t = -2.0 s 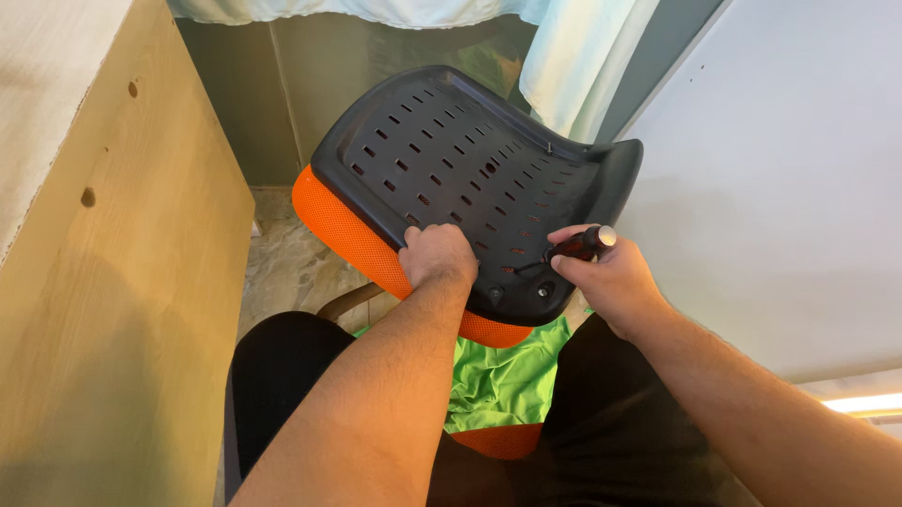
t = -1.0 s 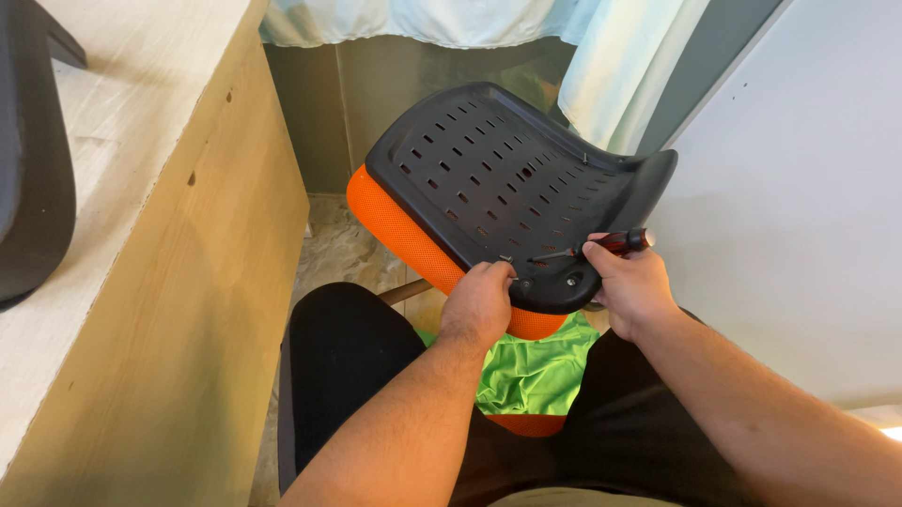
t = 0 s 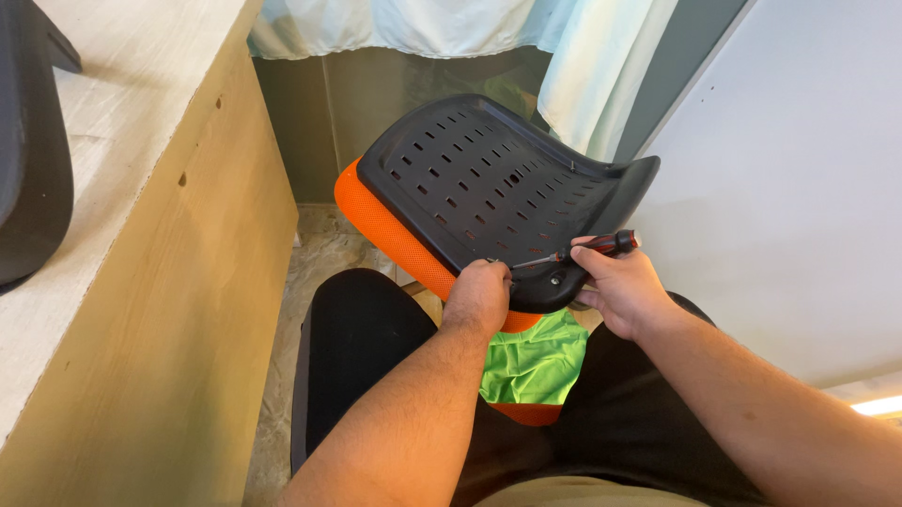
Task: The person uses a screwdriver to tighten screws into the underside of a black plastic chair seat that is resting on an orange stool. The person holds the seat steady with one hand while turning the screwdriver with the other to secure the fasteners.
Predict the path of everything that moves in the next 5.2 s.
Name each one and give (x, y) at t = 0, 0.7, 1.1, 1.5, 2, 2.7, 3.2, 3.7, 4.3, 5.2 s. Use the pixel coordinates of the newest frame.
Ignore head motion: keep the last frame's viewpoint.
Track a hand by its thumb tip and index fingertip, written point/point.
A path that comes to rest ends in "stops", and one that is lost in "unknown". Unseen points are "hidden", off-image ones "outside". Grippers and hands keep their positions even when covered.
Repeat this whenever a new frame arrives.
red and black handled screwdriver: (585, 249) (585, 251) (592, 243) (585, 209) (565, 214) (567, 217) (549, 215) (545, 210) stops
right hand: (576, 248)/(573, 243) (579, 251)/(574, 246) (586, 243)/(590, 238) (579, 216)/(600, 174) (566, 215)/(586, 164) (569, 220)/(582, 174) (560, 196)/(553, 166) (558, 190)/(541, 161) (563, 196)/(550, 161) (547, 194)/(541, 161)

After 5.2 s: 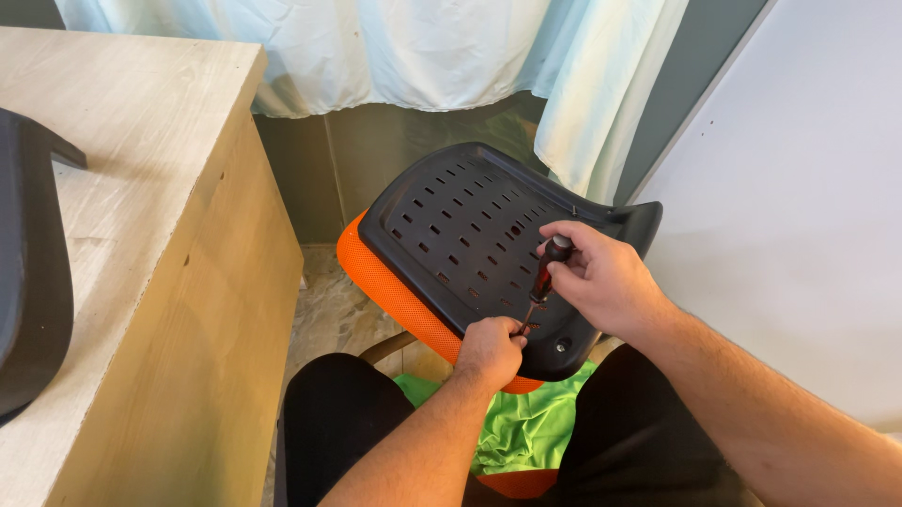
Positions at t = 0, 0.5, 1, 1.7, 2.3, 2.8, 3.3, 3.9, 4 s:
left hand: (525, 337)/(526, 334) (528, 343)/(519, 339) (526, 341)/(514, 338) (525, 340)/(522, 332) (524, 340)/(525, 335) (546, 333)/(534, 313) (556, 290)/(548, 277) (551, 282)/(550, 272) (565, 290)/(549, 269)
right hand: (550, 267)/(543, 232) (550, 262)/(543, 228) (552, 263)/(544, 233) (553, 263)/(542, 226) (552, 254)/(535, 230) (549, 255)/(539, 235) (572, 251)/(546, 237) (576, 248)/(554, 237) (563, 247)/(554, 236)

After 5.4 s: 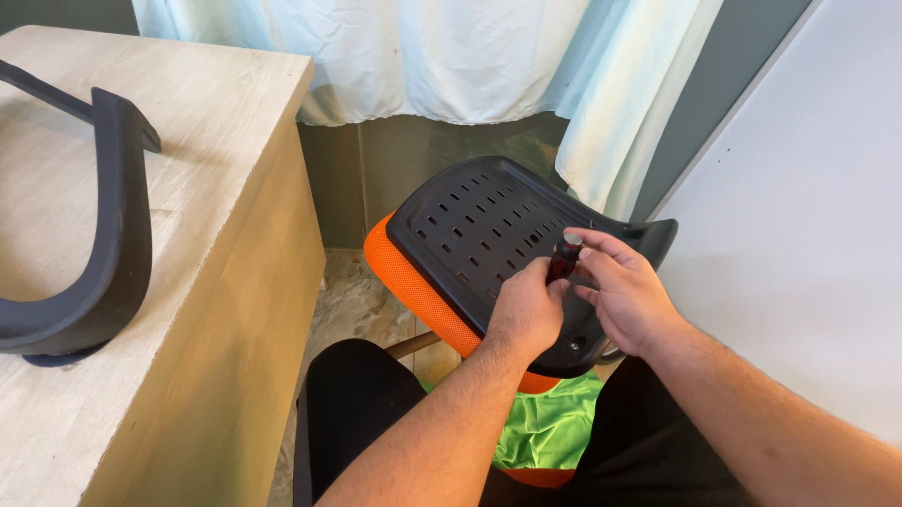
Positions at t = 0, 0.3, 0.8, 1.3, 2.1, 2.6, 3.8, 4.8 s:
red and black handled screwdriver: (560, 268) (560, 269) (562, 275) (568, 273) (562, 279) (564, 288) (578, 321) (579, 327)
left hand: (566, 282)/(560, 278) (568, 285)/(558, 274) (572, 292)/(558, 279) (570, 292)/(558, 280) (570, 294)/(562, 290) (572, 302)/(562, 294) (524, 358)/(519, 339) (591, 350)/(574, 326)
right hand: (587, 253)/(570, 238) (581, 253)/(578, 241) (577, 262)/(572, 248) (578, 259)/(569, 230) (573, 260)/(568, 251) (580, 263)/(575, 255) (591, 289)/(587, 269) (586, 292)/(586, 272)

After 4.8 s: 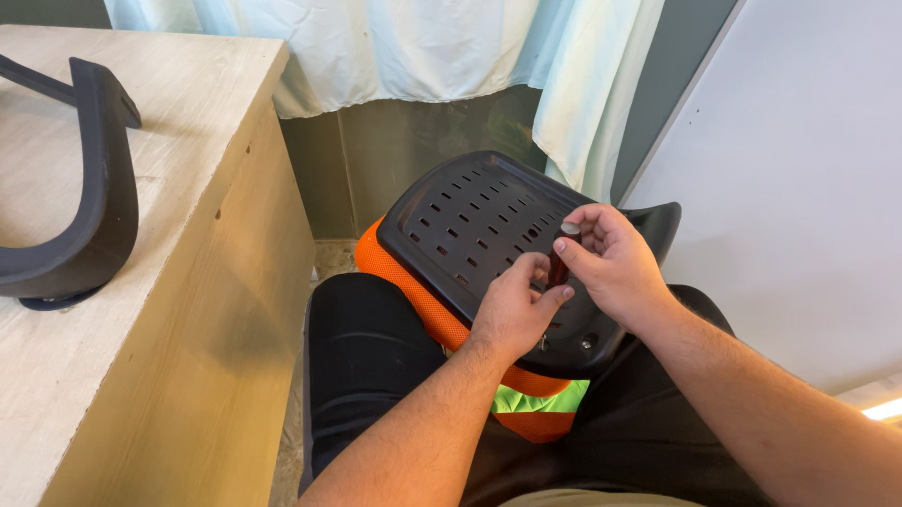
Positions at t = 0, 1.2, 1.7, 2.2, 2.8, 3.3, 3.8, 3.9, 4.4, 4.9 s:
left hand: (569, 291)/(553, 274) (556, 293)/(548, 276) (560, 291)/(557, 276) (562, 295)/(561, 282) (568, 297)/(564, 286) (560, 291)/(569, 280) (568, 298)/(570, 283) (565, 294)/(570, 282) (560, 293)/(550, 284) (554, 292)/(556, 286)
right hand: (560, 237)/(560, 220) (550, 236)/(539, 221) (570, 237)/(555, 217) (578, 236)/(557, 217) (574, 245)/(563, 222) (580, 244)/(561, 218) (575, 253)/(563, 222) (578, 254)/(560, 220) (562, 242)/(549, 211) (572, 235)/(546, 219)

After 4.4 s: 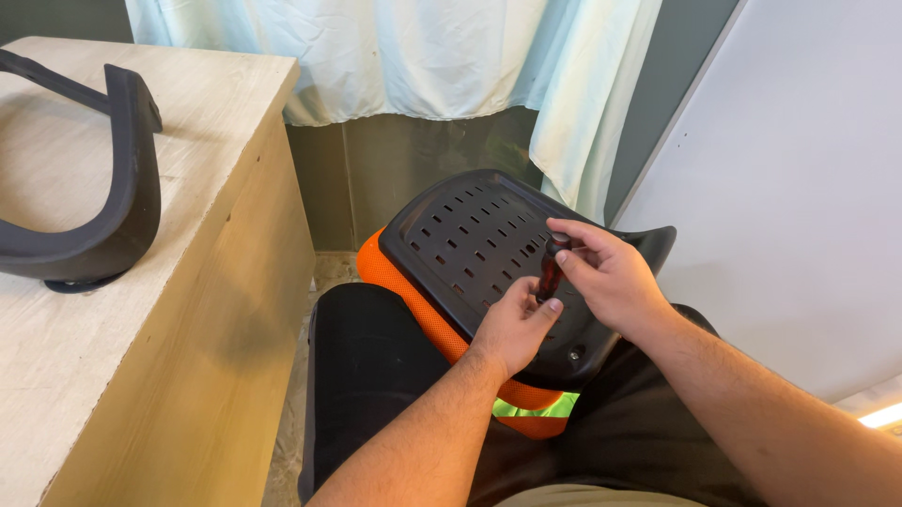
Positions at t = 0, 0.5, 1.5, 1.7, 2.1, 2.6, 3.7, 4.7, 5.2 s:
left hand: (557, 303)/(548, 295) (551, 301)/(553, 297) (536, 349)/(527, 342) (535, 348)/(528, 344) (536, 350)/(528, 343) (532, 342)/(532, 341) (565, 296)/(549, 273) (559, 292)/(556, 271) (557, 295)/(560, 281)
right hand: (560, 254)/(548, 224) (569, 247)/(545, 232) (564, 259)/(548, 230) (562, 254)/(545, 229) (559, 261)/(546, 230) (551, 258)/(534, 230) (564, 247)/(556, 239) (583, 242)/(558, 240) (583, 248)/(559, 246)

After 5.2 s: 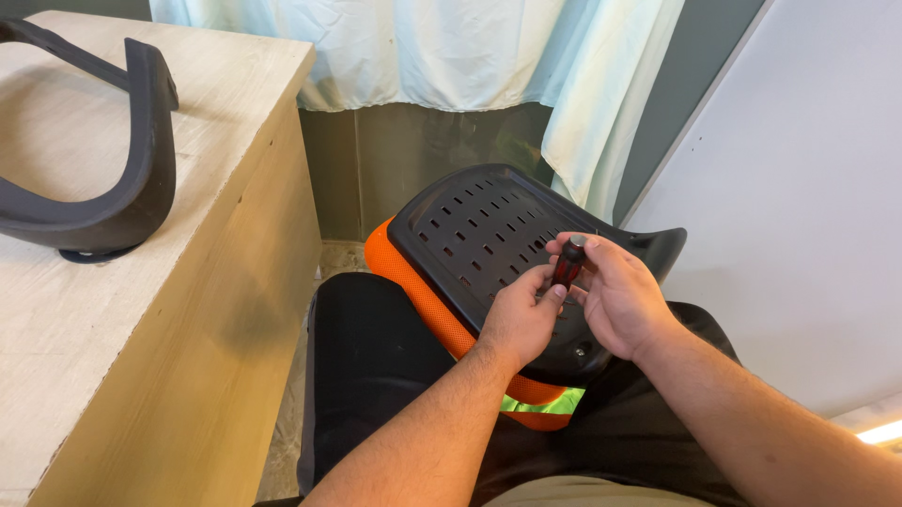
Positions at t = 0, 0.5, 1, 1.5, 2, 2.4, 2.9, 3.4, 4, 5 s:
left hand: (563, 290)/(567, 276) (565, 290)/(570, 276) (567, 291)/(565, 275) (568, 293)/(568, 280) (570, 298)/(565, 285) (569, 292)/(568, 278) (566, 292)/(562, 286) (570, 297)/(549, 275) (564, 293)/(559, 277) (555, 350)/(538, 343)
right hand: (592, 244)/(567, 241) (602, 240)/(572, 228) (580, 248)/(569, 238) (587, 247)/(564, 236) (584, 242)/(570, 239) (590, 246)/(570, 233) (573, 244)/(567, 238) (569, 247)/(564, 237) (576, 245)/(564, 230) (583, 270)/(557, 237)

